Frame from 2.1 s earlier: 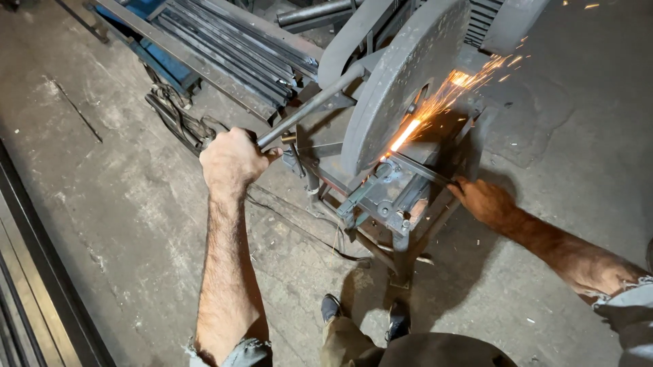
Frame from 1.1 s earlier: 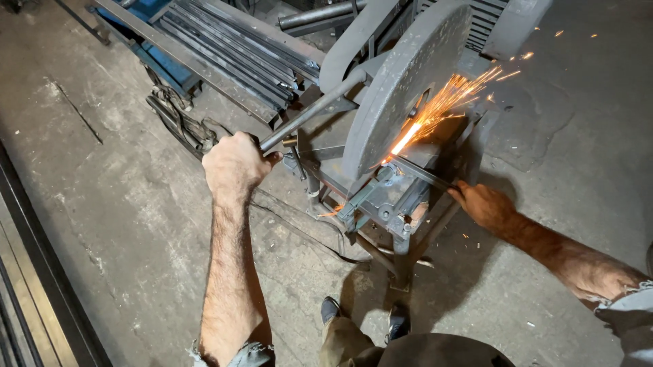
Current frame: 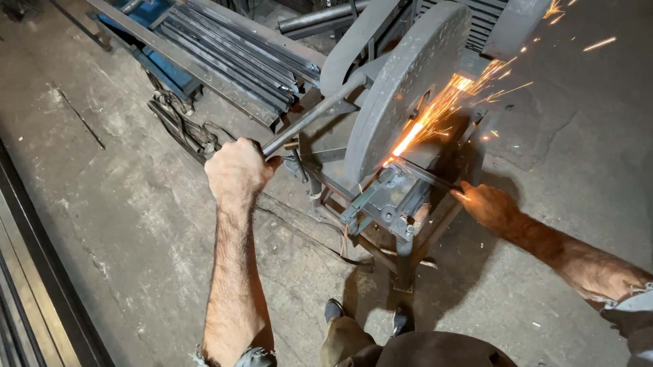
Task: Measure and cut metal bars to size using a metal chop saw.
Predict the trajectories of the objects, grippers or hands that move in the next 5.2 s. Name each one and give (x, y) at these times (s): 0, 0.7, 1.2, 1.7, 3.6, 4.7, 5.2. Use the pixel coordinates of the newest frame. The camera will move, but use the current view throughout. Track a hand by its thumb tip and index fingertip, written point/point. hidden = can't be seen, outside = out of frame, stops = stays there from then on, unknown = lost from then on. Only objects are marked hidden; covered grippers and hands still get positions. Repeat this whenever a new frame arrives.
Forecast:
grey chop saw head with lever: (408, 90) (409, 90) (407, 89) (406, 90) outside outside outside
short dark angle iron: (428, 177) (429, 178) (426, 178) (426, 178) (440, 178) (398, 160) (398, 160)
steel vise T-handle: (298, 163) (298, 163) (298, 163) (298, 163) (298, 163) (309, 164) (308, 187)
left hand: (280, 163)/(253, 164) (280, 164)/(252, 167) (279, 164)/(251, 165) (277, 167)/(250, 170) outside (284, 151)/(282, 143) (284, 137)/(284, 137)
right hand: (454, 193)/(463, 188) (454, 196)/(464, 191) (453, 195)/(464, 192) (453, 197)/(463, 192) (432, 211)/(440, 223) (292, 200)/(305, 208) (294, 183)/(306, 184)

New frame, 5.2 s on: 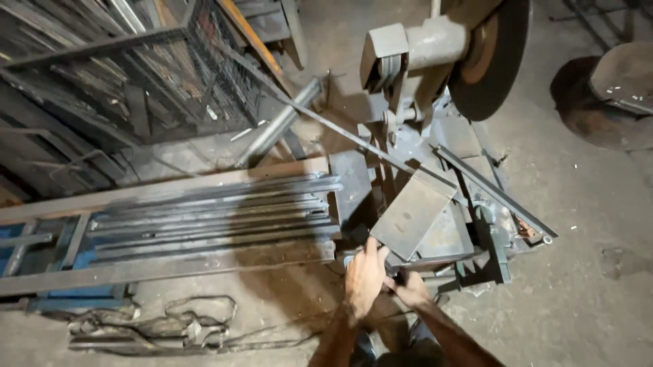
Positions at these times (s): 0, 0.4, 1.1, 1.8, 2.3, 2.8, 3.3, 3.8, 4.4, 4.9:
steel vise T-handle: (380, 271) (377, 258) (382, 263) (381, 252) (378, 251) (376, 248) (377, 254) (383, 248) (377, 255) (380, 257)
left hand: (385, 246)/(376, 246) (371, 247)/(371, 243) (361, 234)/(365, 237) (371, 243)/(369, 252) (376, 246)/(372, 247) (366, 246)/(358, 240) (364, 242)/(377, 256) (379, 247)/(371, 261) (352, 240)/(348, 249) (401, 163)/(404, 150)
right hand: (385, 280)/(388, 270) (384, 277)/(386, 278) (413, 281)/(411, 290) (402, 270)/(404, 285) (402, 262)/(408, 257) (383, 254)/(391, 264) (381, 268)/(395, 264) (379, 254)/(380, 250) (386, 256)/(393, 276) (392, 252)/(399, 268)

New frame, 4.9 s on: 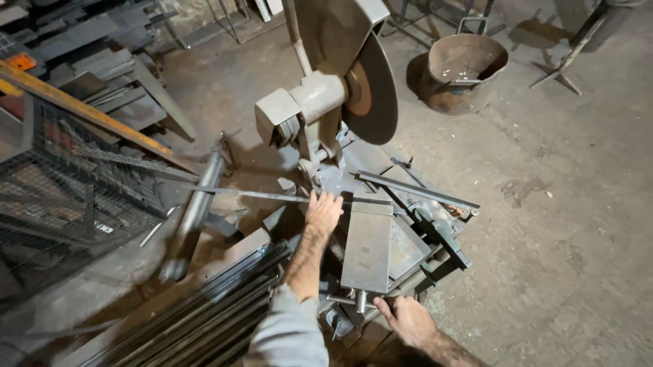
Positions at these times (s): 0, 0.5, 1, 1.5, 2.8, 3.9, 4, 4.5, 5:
long thin metal bar: (250, 194) (253, 210) (216, 304) (145, 331) (143, 332) hidden hidden hidden hidden
long thin metal bar: hidden hidden hidden hidden outside (324, 235) (287, 221) (271, 203) (266, 203)
left hand: (340, 210)/(337, 197) (305, 193)/(310, 184) (300, 274)/(306, 263) (212, 298)/(218, 284) (237, 335)/(227, 337) (404, 254)/(385, 241) (363, 232)/(345, 226) (326, 207)/(322, 205) (327, 213)/(324, 211)
right hand: (377, 301)/(390, 311) (381, 301)/(396, 312) (385, 292)/(397, 307) (385, 294)/(402, 312) (382, 295)/(400, 314) (372, 303)/(377, 308) (371, 303)/(376, 307) (382, 304)/(386, 309) (375, 305)/(378, 308)

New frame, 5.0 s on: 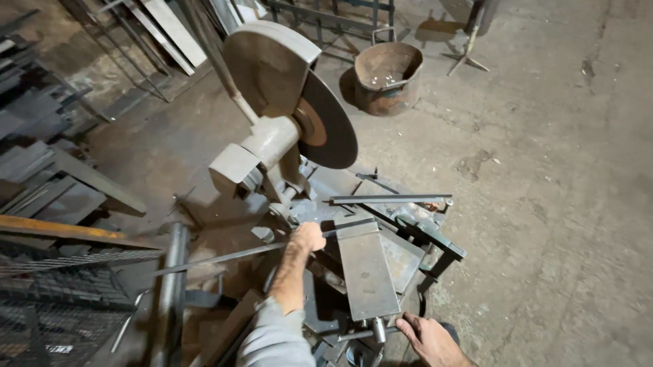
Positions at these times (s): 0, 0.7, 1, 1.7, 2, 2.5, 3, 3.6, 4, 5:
long thin metal bar: (255, 251) (268, 245) (273, 241) (306, 221) (296, 226) (297, 223) (297, 226) (297, 223) (296, 224) (302, 222)
left hand: (320, 241)/(316, 241) (334, 229)/(334, 225) (336, 229)/(335, 225) (388, 215)/(383, 208) (386, 220)/(384, 215) (385, 218)/(386, 214) (385, 219)/(386, 215) (386, 219)/(386, 215) (384, 219)/(385, 213) (392, 218)/(389, 213)
right hand: (400, 322)/(402, 322) (403, 316)/(407, 322) (402, 316)/(398, 320) (394, 335)/(398, 313) (386, 334)/(395, 311) (369, 333)/(387, 322) (393, 322)/(397, 320) (391, 311)/(388, 327) (370, 327)/(392, 319) (384, 313)/(363, 323)

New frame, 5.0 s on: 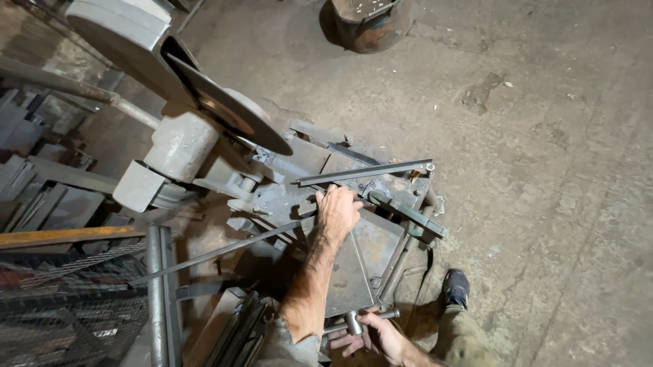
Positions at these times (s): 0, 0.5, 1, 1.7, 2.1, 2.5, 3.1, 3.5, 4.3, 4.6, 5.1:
grey chop saw head with lever: (189, 95) (189, 95) (189, 95) (189, 95) (189, 95) (189, 95) (189, 95) (189, 95) hidden hidden (305, 53)
short dark angle iron: (364, 171) (364, 171) (364, 171) (364, 171) (364, 171) (364, 171) (364, 171) (364, 171) (344, 180) (372, 179) (387, 151)
steel vise T-handle: (354, 323) (355, 324) (353, 322) (360, 326) (361, 331) (362, 326) (364, 318) (367, 320) (345, 326) stops
left hand: (359, 206)/(356, 201) (358, 205)/(357, 200) (358, 205)/(356, 200) (330, 307)/(328, 323) (352, 313)/(336, 336) (349, 309)/(336, 330) (296, 329)/(323, 327) (301, 320)/(330, 314) unknown
right hand: (358, 315)/(338, 326) (366, 310)/(348, 328) (365, 309)/(349, 329) (387, 273)/(392, 265) (381, 277)/(376, 275) (388, 302)/(391, 297) (402, 305)/(411, 302) (395, 309)/(408, 302) (388, 178)/(393, 173) (410, 164)/(416, 160) (428, 138)/(438, 154)

